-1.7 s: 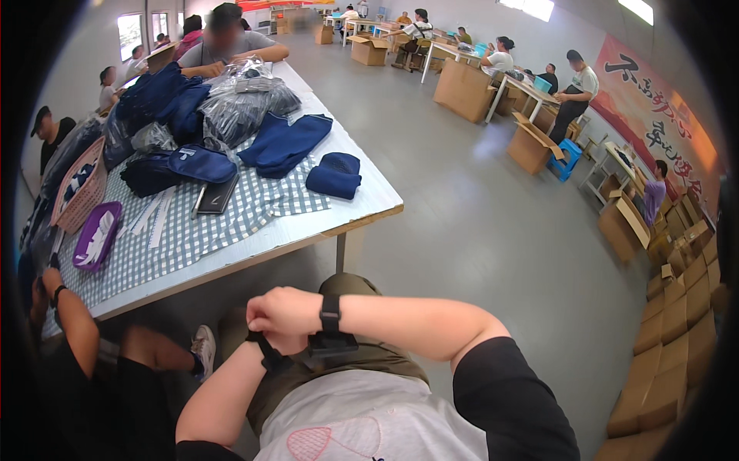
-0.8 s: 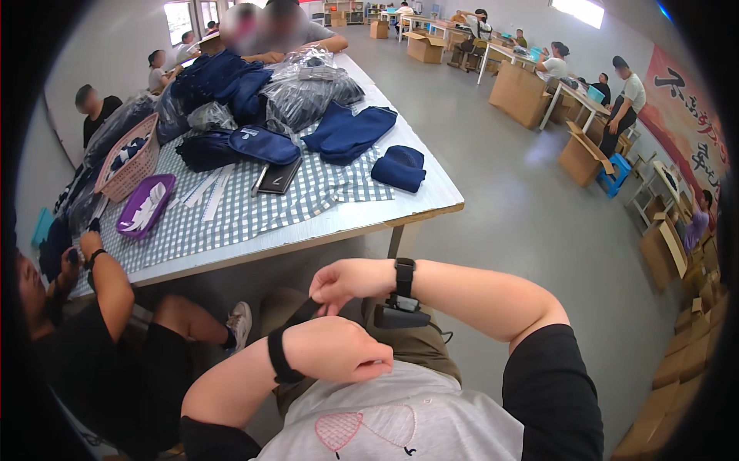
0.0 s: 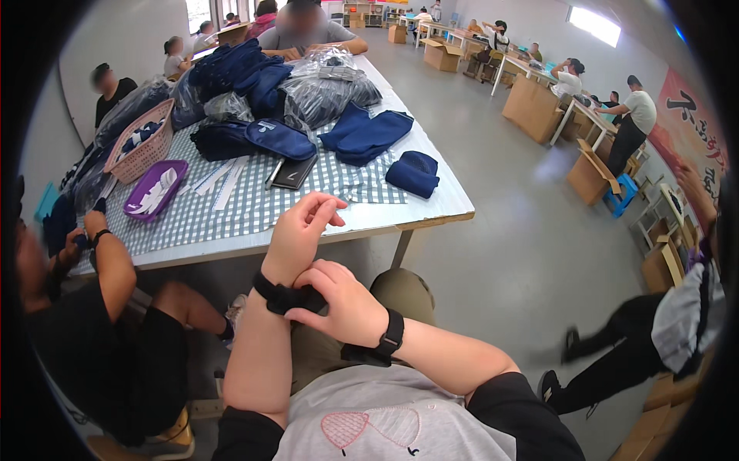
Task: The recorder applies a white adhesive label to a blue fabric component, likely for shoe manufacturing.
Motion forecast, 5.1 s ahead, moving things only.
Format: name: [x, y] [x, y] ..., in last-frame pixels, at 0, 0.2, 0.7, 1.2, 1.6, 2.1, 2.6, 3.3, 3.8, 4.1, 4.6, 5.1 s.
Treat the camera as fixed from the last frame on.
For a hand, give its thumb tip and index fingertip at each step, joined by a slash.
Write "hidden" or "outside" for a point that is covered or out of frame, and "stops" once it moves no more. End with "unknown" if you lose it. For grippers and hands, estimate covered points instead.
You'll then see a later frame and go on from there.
left hand: [335, 203]/[343, 210] [347, 211]/[356, 218] [367, 233]/[374, 236] [345, 303]/[348, 295] [345, 286]/[348, 273] [323, 269]/[325, 265] [314, 253]/[318, 249] [307, 234]/[307, 221] [329, 216]/[338, 211] [333, 210]/[341, 198] [300, 199]/[298, 183] [226, 209]/[201, 190]
right hand: [299, 317]/[298, 284] [305, 320]/[303, 298] [338, 325]/[329, 311] [341, 321]/[332, 306] [331, 320]/[319, 303] [325, 323]/[316, 309] [318, 322]/[323, 307] [305, 337]/[303, 321] [318, 310]/[317, 296] [338, 272]/[333, 265] [331, 316]/[312, 295] [305, 347]/[291, 301]

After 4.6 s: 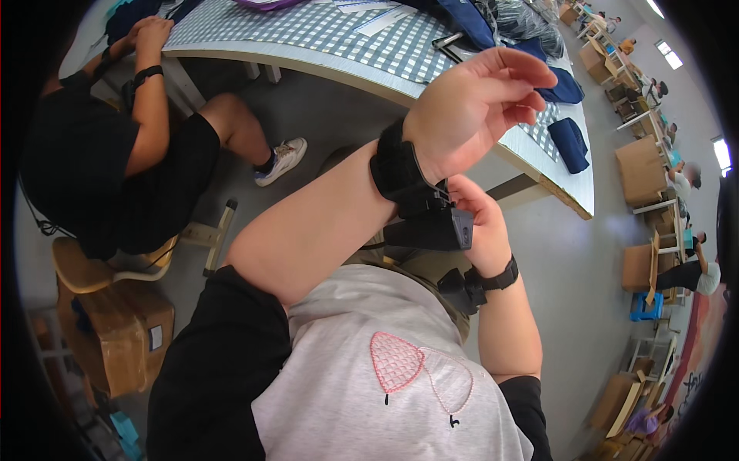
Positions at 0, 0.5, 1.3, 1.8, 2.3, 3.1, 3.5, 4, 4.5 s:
left hand: [527, 80]/[541, 66] [450, 19]/outside [529, 103]/[528, 77] [542, 325]/[551, 344] [506, 275]/[502, 282] [482, 189]/[480, 189] [448, 215]/[447, 214] [443, 184]/[441, 181] [429, 200]/[425, 197]
right hand: [438, 215]/[431, 180] [414, 237]/[429, 173] [475, 146]/[471, 139] [494, 189]/[489, 179] [507, 194]/[488, 167] [458, 212]/[448, 193] [437, 193]/[436, 169] [420, 170]/[436, 137] [405, 172]/[413, 147]

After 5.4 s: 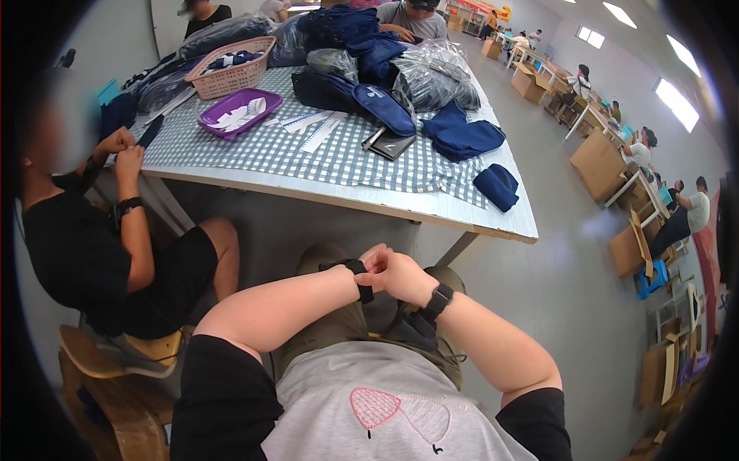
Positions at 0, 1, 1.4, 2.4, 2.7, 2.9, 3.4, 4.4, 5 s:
left hand: [401, 274]/[393, 274] [398, 289]/[398, 276] [411, 276]/[409, 272] [409, 220]/[422, 219] [400, 202]/[414, 197] [401, 199]/[413, 193] [391, 192]/[403, 186] [367, 213]/[379, 208] [449, 222]/[462, 222]
right hand: [360, 278]/[371, 271] [371, 273]/[370, 279] [374, 278]/[385, 275] [369, 296]/[369, 275] [354, 304]/[360, 270] [347, 302]/[361, 266] [349, 295]/[360, 267] [399, 279]/[403, 263] [520, 197]/[517, 191]

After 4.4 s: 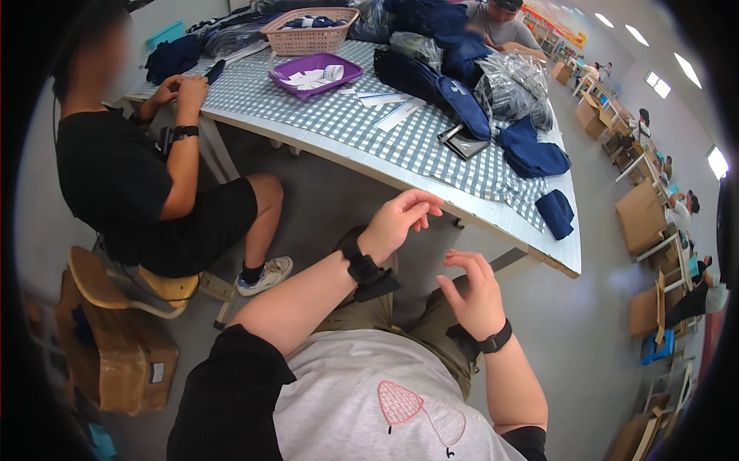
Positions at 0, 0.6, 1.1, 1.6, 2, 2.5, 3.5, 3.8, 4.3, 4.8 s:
left hand: [430, 205]/[443, 202] [510, 235]/[521, 238] [548, 307]/[554, 303] [528, 320]/[536, 312] [519, 310]/[527, 307] [522, 340]/[536, 292] [533, 323]/[527, 304] [533, 328]/[527, 306] [535, 341]/[537, 303] [516, 304]/[524, 272]
right hand: [446, 279]/[455, 264] [578, 228]/[575, 221] [608, 245]/[598, 220] [555, 249]/[576, 228] [552, 254]/[566, 238] [578, 236]/[579, 227] [569, 240]/[572, 229] [568, 242]/[569, 230] [568, 241]/[565, 230] [581, 229]/[578, 222]

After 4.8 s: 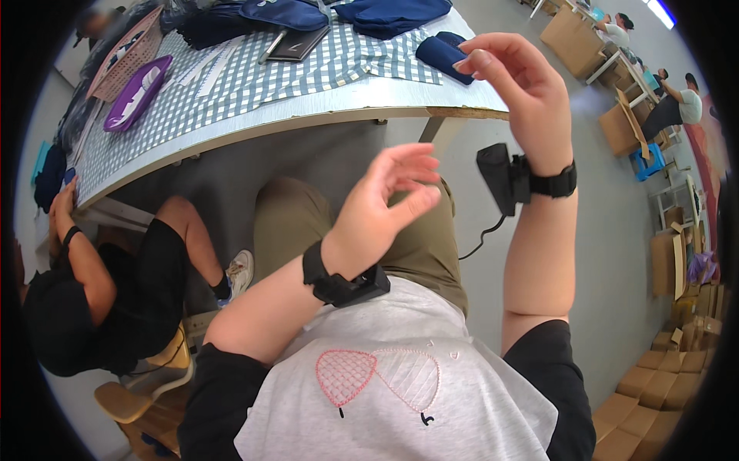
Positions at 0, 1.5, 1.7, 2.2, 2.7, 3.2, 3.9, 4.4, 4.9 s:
small folded navy fabric stack: [446, 56] [452, 63] [460, 64] [467, 70] [463, 69] [473, 69] [469, 67] [476, 72] [481, 75]
left hand: [439, 197]/[434, 148] [446, 61]/[445, 53] [456, 85]/[457, 72] [464, 98]/[460, 87] [461, 81]/[441, 74] [459, 78]/[468, 77] [461, 83]/[461, 74] [472, 101]/[471, 76] [480, 90]/[476, 79]
right hand: [477, 56]/[469, 50] [470, 82]/[461, 67] [472, 94]/[464, 80] [485, 102]/[481, 90] [480, 83]/[480, 81] [476, 80]/[478, 83] [487, 90]/[486, 76] [498, 95]/[493, 85] [495, 92]/[489, 88]

